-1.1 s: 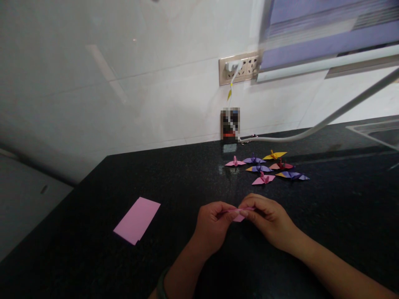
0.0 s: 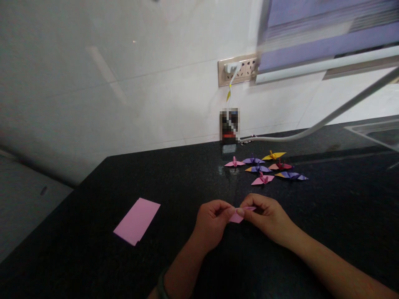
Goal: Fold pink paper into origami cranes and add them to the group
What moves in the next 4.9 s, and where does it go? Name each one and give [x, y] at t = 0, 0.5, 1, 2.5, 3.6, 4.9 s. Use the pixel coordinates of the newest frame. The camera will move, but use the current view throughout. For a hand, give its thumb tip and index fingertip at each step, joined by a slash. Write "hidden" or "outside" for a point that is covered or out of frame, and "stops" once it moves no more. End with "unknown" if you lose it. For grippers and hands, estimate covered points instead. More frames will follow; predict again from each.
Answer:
partly folded pink origami crane: [238, 215] [236, 207] [240, 213] [244, 214] [242, 213] [243, 210]
left hand: [234, 209]/[236, 214] [230, 202]/[231, 209] [245, 217]/[242, 209] [242, 213]/[240, 208] [242, 215]/[240, 213] [236, 208]/[237, 213]
right hand: [241, 210]/[241, 214] [238, 209]/[239, 210] [241, 207]/[240, 212] [249, 214]/[248, 218] [244, 212]/[242, 215] [241, 213]/[238, 212]

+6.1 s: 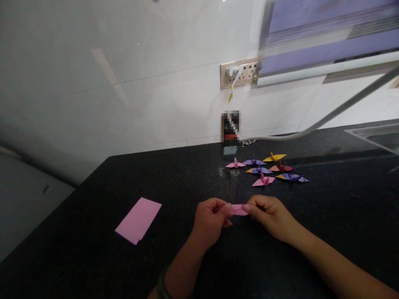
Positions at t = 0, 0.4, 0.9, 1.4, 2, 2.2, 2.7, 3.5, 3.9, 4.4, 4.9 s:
left hand: [232, 205]/[232, 211] [239, 214]/[238, 218] [232, 205]/[234, 213] [238, 208]/[241, 214] [237, 207]/[243, 210] [232, 205]/[238, 209] [239, 209]/[244, 215] [241, 211]/[246, 217] stops
right hand: [246, 206]/[253, 216] [240, 219]/[240, 219] [239, 214]/[242, 222] [236, 217]/[236, 222] [238, 213]/[238, 226] [239, 212]/[238, 218] [244, 207]/[242, 208] [243, 208]/[242, 205] [243, 208]/[243, 205] [243, 208]/[243, 207] [245, 208]/[244, 216]

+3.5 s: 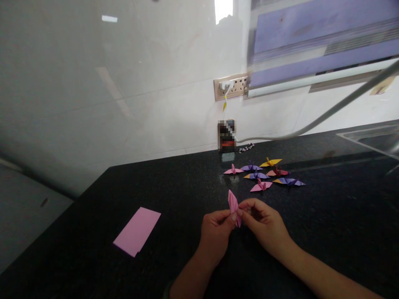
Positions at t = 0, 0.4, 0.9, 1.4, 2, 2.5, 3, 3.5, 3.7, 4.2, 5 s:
left hand: [237, 215]/[243, 222] [238, 216]/[244, 218] [237, 216]/[244, 221] [237, 215]/[245, 220] [238, 216]/[243, 218] [237, 216]/[245, 219] [237, 219]/[245, 222] [238, 218]/[244, 219] [239, 217]/[244, 221] [233, 215]/[234, 210] [229, 211]/[230, 210]
right hand: [239, 212]/[239, 210] [240, 213]/[240, 210] [240, 213]/[239, 212] [242, 213]/[242, 221] [242, 215]/[242, 223] [243, 214]/[245, 223] [243, 215]/[244, 224] [241, 217]/[239, 222] [244, 215]/[242, 224] [243, 216]/[245, 226] [240, 226]/[230, 216]

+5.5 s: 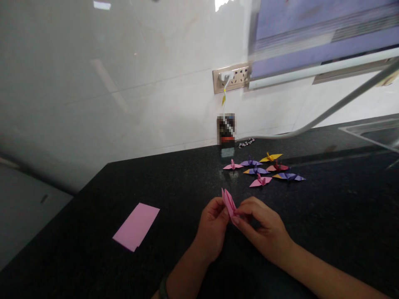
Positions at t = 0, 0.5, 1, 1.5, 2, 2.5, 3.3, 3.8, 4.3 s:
partly folded pink origami crane: [230, 208] [231, 210] [235, 210] [236, 208] [234, 207] [234, 205] [234, 211] [236, 214] [238, 217]
left hand: [232, 208]/[234, 208] [232, 206]/[234, 209] [236, 209]/[237, 210] [234, 213]/[237, 211] [235, 212]/[238, 210] [234, 214]/[244, 210] [234, 209]/[242, 214] [236, 212]/[242, 221] [239, 215]/[241, 227]

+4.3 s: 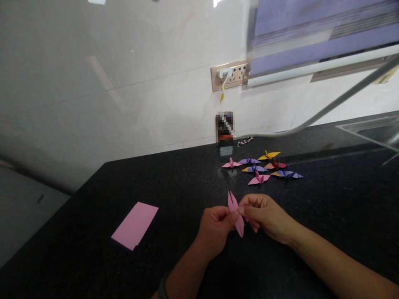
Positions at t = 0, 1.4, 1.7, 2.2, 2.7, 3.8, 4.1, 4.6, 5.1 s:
partly folded pink origami crane: [236, 214] [242, 222] [241, 225] [241, 225] [243, 225] [240, 228] [228, 210] [231, 212] [220, 202]
left hand: [237, 212]/[239, 224] [246, 223]/[246, 227] [247, 225]/[245, 228] [245, 225]/[242, 233] [247, 225]/[243, 233] [245, 224]/[243, 230] [229, 206]/[229, 213] [231, 210]/[232, 213] [221, 200]/[222, 200]
right hand: [238, 209]/[241, 214] [240, 212]/[248, 217] [239, 209]/[244, 213] [238, 219]/[241, 220] [238, 216]/[244, 222] [238, 206]/[246, 220] [232, 213]/[236, 226] [229, 219]/[236, 228] [234, 210]/[240, 221]

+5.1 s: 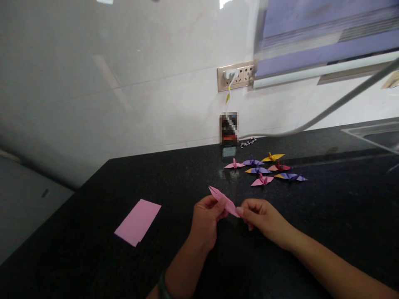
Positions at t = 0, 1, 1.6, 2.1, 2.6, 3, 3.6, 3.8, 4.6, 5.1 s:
partly folded pink origami crane: [224, 202] [239, 218] [243, 218] [242, 220] [237, 216] [240, 218] [238, 212] [239, 211] [239, 219] [236, 215]
left hand: [225, 200]/[227, 199] [238, 220]/[242, 213] [242, 222]/[242, 214] [241, 221]/[242, 215] [237, 212]/[238, 211] [239, 211]/[239, 212] [237, 205]/[227, 196] [240, 207]/[233, 197] [238, 206]/[240, 216] [235, 206]/[235, 213]
right hand: [238, 210]/[244, 222] [246, 217]/[237, 211] [250, 218]/[244, 218] [248, 218]/[243, 218] [247, 214]/[243, 214] [242, 211]/[243, 217] [240, 205]/[239, 210] [241, 207]/[239, 212] [238, 214]/[247, 227] [236, 220]/[243, 229]

